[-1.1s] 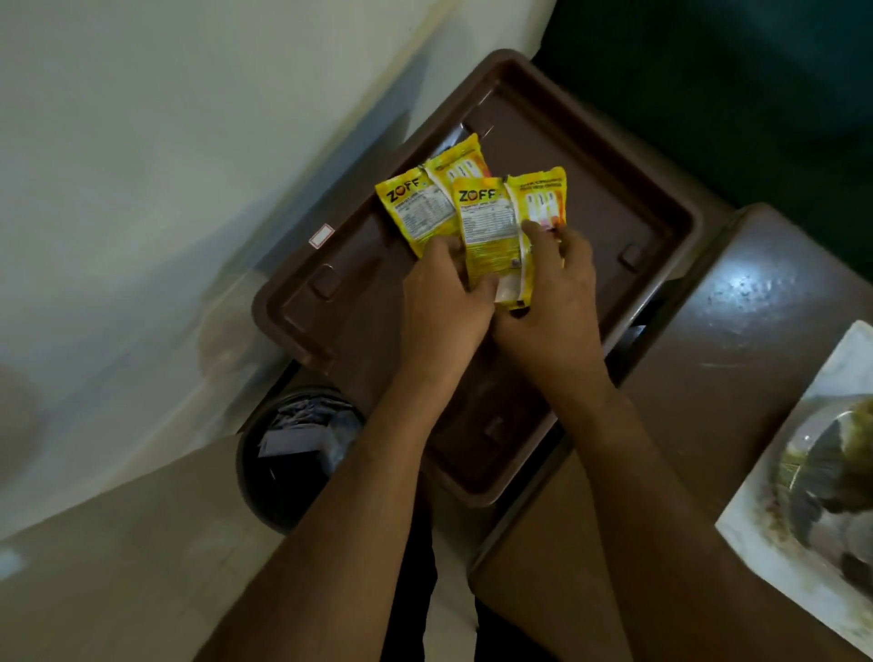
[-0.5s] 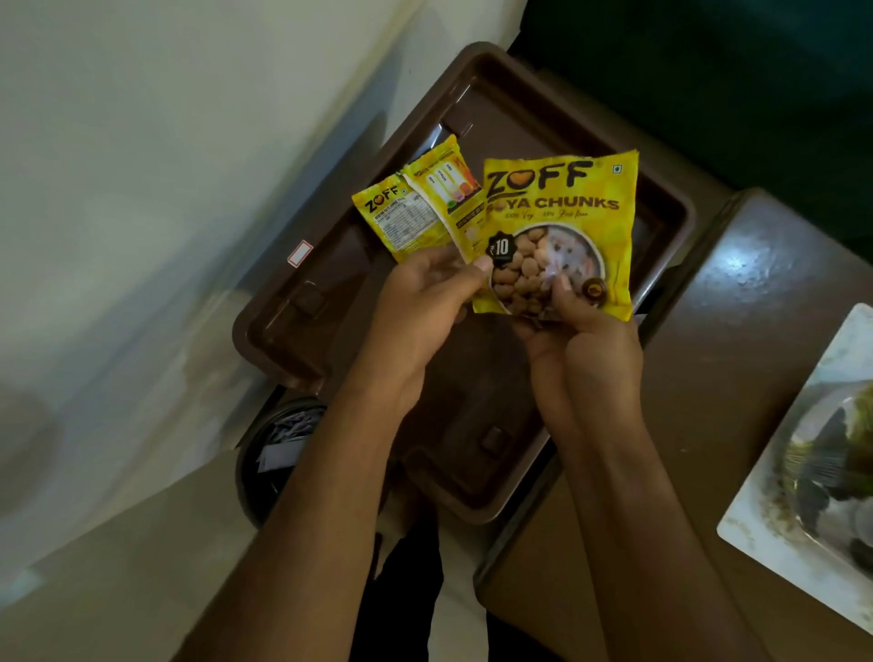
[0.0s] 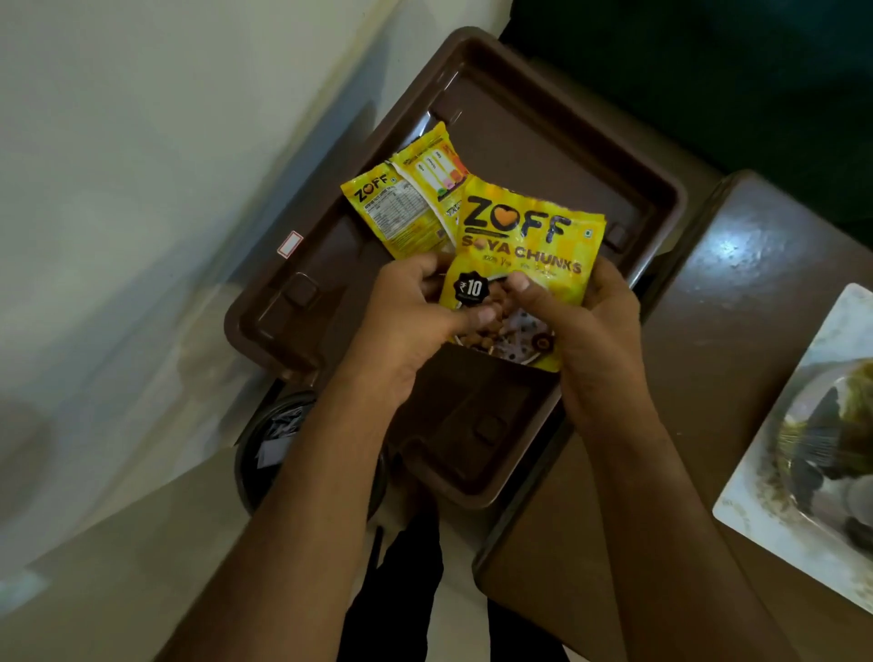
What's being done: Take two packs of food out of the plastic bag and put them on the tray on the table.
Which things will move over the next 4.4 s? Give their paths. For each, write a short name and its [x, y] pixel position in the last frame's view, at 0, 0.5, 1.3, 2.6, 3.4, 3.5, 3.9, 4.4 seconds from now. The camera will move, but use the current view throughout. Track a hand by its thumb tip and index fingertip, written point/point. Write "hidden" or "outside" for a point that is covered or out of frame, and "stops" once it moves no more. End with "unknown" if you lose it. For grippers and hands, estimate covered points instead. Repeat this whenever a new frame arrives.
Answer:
yellow Zoff soya chunks pack: [521, 273] [559, 289] [588, 263] [588, 263] [567, 254] [564, 255] [584, 266] [757, 343]
yellow Zoff soya chunks pack: [413, 199] [413, 199] [452, 187] [489, 250] [419, 286] [412, 284] [412, 275] [481, 293]
left hand: [491, 321]/[479, 268] [505, 282]/[489, 263] [432, 237]/[422, 193] [404, 266]/[415, 263] [393, 266]/[409, 264] [381, 253]/[403, 258] [385, 280]/[394, 263] [449, 287]/[469, 270]
right hand: [515, 281]/[541, 260] [534, 302]/[551, 268] [599, 226]/[620, 214] [503, 287]/[521, 242] [531, 290]/[633, 227] [530, 294]/[633, 230] [537, 289]/[571, 257] [700, 328]/[673, 300]

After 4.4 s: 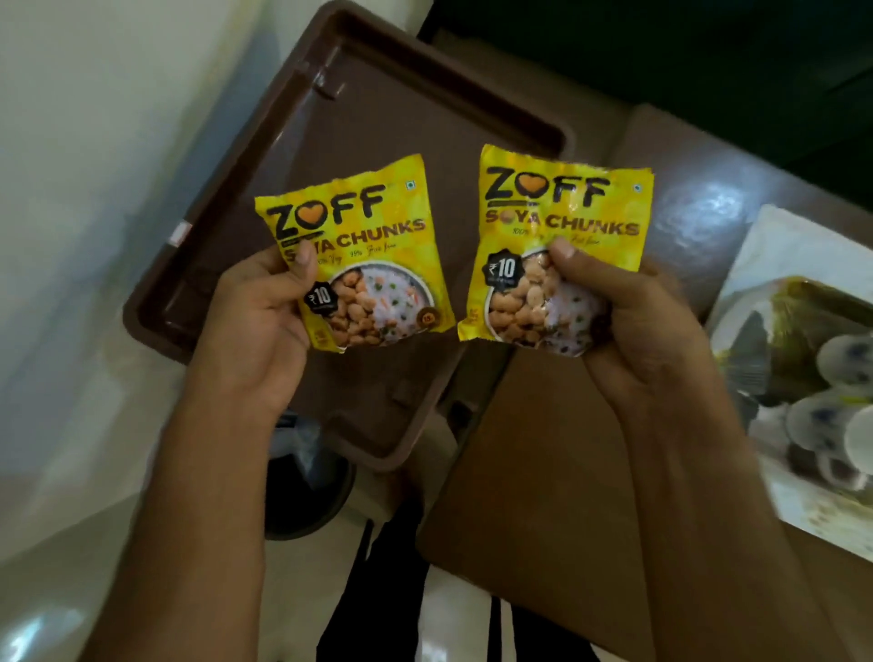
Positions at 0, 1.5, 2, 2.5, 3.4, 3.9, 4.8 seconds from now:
yellow Zoff soya chunks pack: [559, 251] outside outside outside outside stops
yellow Zoff soya chunks pack: [357, 255] [761, 344] [745, 360] [744, 356] [790, 366] stops
white ceramic cup: hidden [837, 432] [837, 432] [837, 432] [844, 425] [851, 428] outside
left hand: [313, 250]/[339, 234] [792, 328]/[759, 313] [751, 341]/[773, 335] [775, 341]/[725, 301] outside/[861, 399] outside/[868, 397] outside
right hand: [554, 257]/[549, 238] outside outside outside outside outside outside

